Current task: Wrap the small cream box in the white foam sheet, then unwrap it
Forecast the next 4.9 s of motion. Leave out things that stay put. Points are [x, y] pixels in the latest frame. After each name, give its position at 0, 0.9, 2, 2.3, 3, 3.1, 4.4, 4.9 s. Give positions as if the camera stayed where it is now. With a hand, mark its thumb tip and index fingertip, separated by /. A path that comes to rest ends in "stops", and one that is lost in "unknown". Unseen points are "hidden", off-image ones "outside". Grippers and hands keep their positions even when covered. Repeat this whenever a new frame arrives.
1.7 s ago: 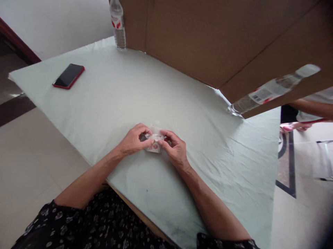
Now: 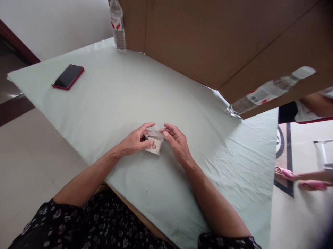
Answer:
small cream box: [153, 145] [151, 142] [157, 139] stops
left hand: [155, 143]/[155, 125] [152, 137]/[155, 131] [151, 135]/[152, 129] [148, 131]/[148, 127] [153, 147]/[155, 126] [153, 147]/[156, 127] [149, 146]/[156, 127] [148, 146]/[157, 127]
right hand: [164, 132]/[162, 125] [155, 139]/[152, 139] [156, 148]/[157, 130] [214, 122]/[213, 116] [158, 152]/[161, 126] [155, 150]/[160, 127] stops

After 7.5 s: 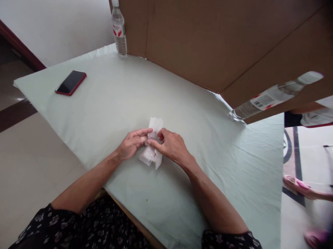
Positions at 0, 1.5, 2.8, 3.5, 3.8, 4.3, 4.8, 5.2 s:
small cream box: hidden [152, 141] [195, 145] [197, 148] [195, 147] [190, 145] [153, 145] [153, 145]
white foam sheet: [153, 144] [152, 129] [153, 142] stops
left hand: [146, 138]/[152, 131] [140, 132]/[143, 126] [144, 161]/[147, 139] [146, 161]/[147, 135] [146, 163]/[148, 135] [147, 160]/[147, 134] [145, 161]/[146, 134] [145, 161]/[145, 134]
right hand: [150, 140]/[159, 141] [163, 136]/[164, 127] [193, 149]/[198, 138] [155, 162]/[160, 140] [181, 150]/[182, 140] [187, 150]/[189, 137] [153, 152]/[152, 136] [155, 152]/[153, 137]

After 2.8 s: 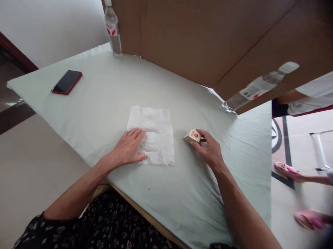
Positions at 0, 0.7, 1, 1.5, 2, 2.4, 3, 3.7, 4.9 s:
small cream box: [193, 136] [194, 138] [192, 137] [188, 135] [153, 138] stops
white foam sheet: [151, 135] [151, 135] [151, 135] [151, 135] [151, 135] [151, 135] [151, 135] [151, 135] [153, 126]
left hand: [145, 154]/[147, 133] [147, 154]/[147, 129] [147, 155]/[147, 129] [148, 153]/[147, 129] [146, 154]/[145, 128] [146, 154]/[145, 128] [146, 154]/[145, 128] [146, 155]/[145, 129] [148, 138]/[149, 140]
right hand: [191, 139]/[195, 130] [155, 154]/[159, 133] [179, 141]/[180, 131] [185, 140]/[186, 128] [153, 145]/[151, 130] [155, 145]/[152, 131] [155, 144]/[153, 130] [154, 144]/[152, 130] [164, 137]/[162, 139]

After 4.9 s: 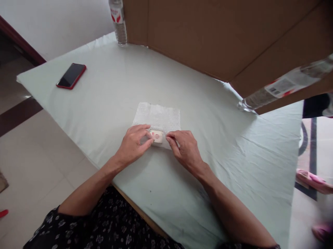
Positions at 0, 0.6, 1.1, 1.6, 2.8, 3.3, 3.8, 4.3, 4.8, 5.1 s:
small cream box: [157, 136] [156, 141] [156, 146] [156, 147] [154, 145] hidden hidden hidden hidden hidden
white foam sheet: [157, 125] [157, 127] [157, 131] [157, 131] [159, 130] [158, 131] [156, 130] [161, 131] [163, 131] [165, 132]
left hand: [151, 138]/[151, 140] [153, 139]/[152, 143] [153, 142]/[152, 146] [154, 142]/[150, 144] [153, 140]/[151, 142] [139, 139]/[140, 134] [133, 142]/[129, 135] [146, 140]/[141, 141] [151, 139]/[150, 140] [151, 144]/[155, 144]
right hand: [168, 137]/[165, 140] [162, 140]/[165, 143] [162, 143]/[165, 147] [162, 143]/[166, 145] [156, 153]/[151, 150] [152, 151]/[149, 146] [153, 149]/[149, 146] [151, 149]/[150, 147] [153, 156]/[149, 149] [157, 154]/[152, 150]

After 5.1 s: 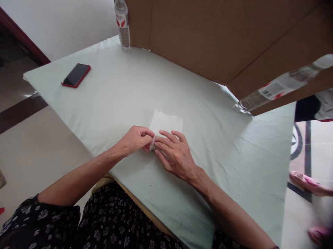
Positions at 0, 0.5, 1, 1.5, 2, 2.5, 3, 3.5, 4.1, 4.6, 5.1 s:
white foam sheet: [165, 129] [167, 135] [165, 133] [165, 133] [166, 133] [164, 131] [162, 130] [158, 128] [159, 131] [158, 131] [160, 138]
left hand: [152, 140]/[156, 140] [157, 141]/[158, 141] [157, 142]/[158, 142] [157, 143]/[158, 144] [157, 143]/[160, 142] [158, 144]/[159, 146] [157, 144]/[163, 139] [155, 143]/[156, 136] [157, 143]/[160, 137] [159, 142]/[165, 137] [157, 142]/[149, 125]
right hand: [158, 149]/[154, 146] [181, 154]/[185, 145] [169, 143]/[181, 128] [168, 140]/[179, 124] [168, 140]/[181, 128] [166, 142]/[175, 126] [165, 136]/[174, 125] [161, 150]/[162, 129] [165, 128]/[171, 121] [158, 124]/[161, 125] [160, 134]/[157, 135]

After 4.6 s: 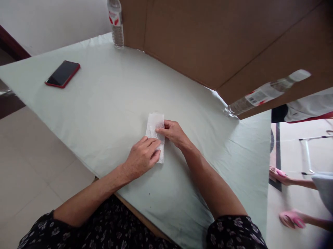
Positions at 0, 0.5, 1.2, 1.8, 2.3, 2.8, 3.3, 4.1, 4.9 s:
small cream box: hidden hidden [155, 159] [155, 151] stops
white foam sheet: [156, 136] [159, 145] [155, 159] [156, 146] stops
left hand: [157, 148]/[163, 143] [154, 148]/[147, 131] [146, 154]/[152, 151] [153, 143]/[151, 137] [155, 147]/[153, 137] [153, 153]/[153, 140] [153, 155]/[156, 146] [155, 148]/[156, 143] [157, 145]/[151, 124]
right hand: [155, 129]/[158, 129] [159, 141]/[155, 142] [157, 169]/[153, 153] [161, 143]/[159, 146] [163, 139]/[169, 126] [165, 139]/[162, 138] [161, 140]/[154, 141] [159, 132]/[162, 135] [157, 146]/[159, 129]

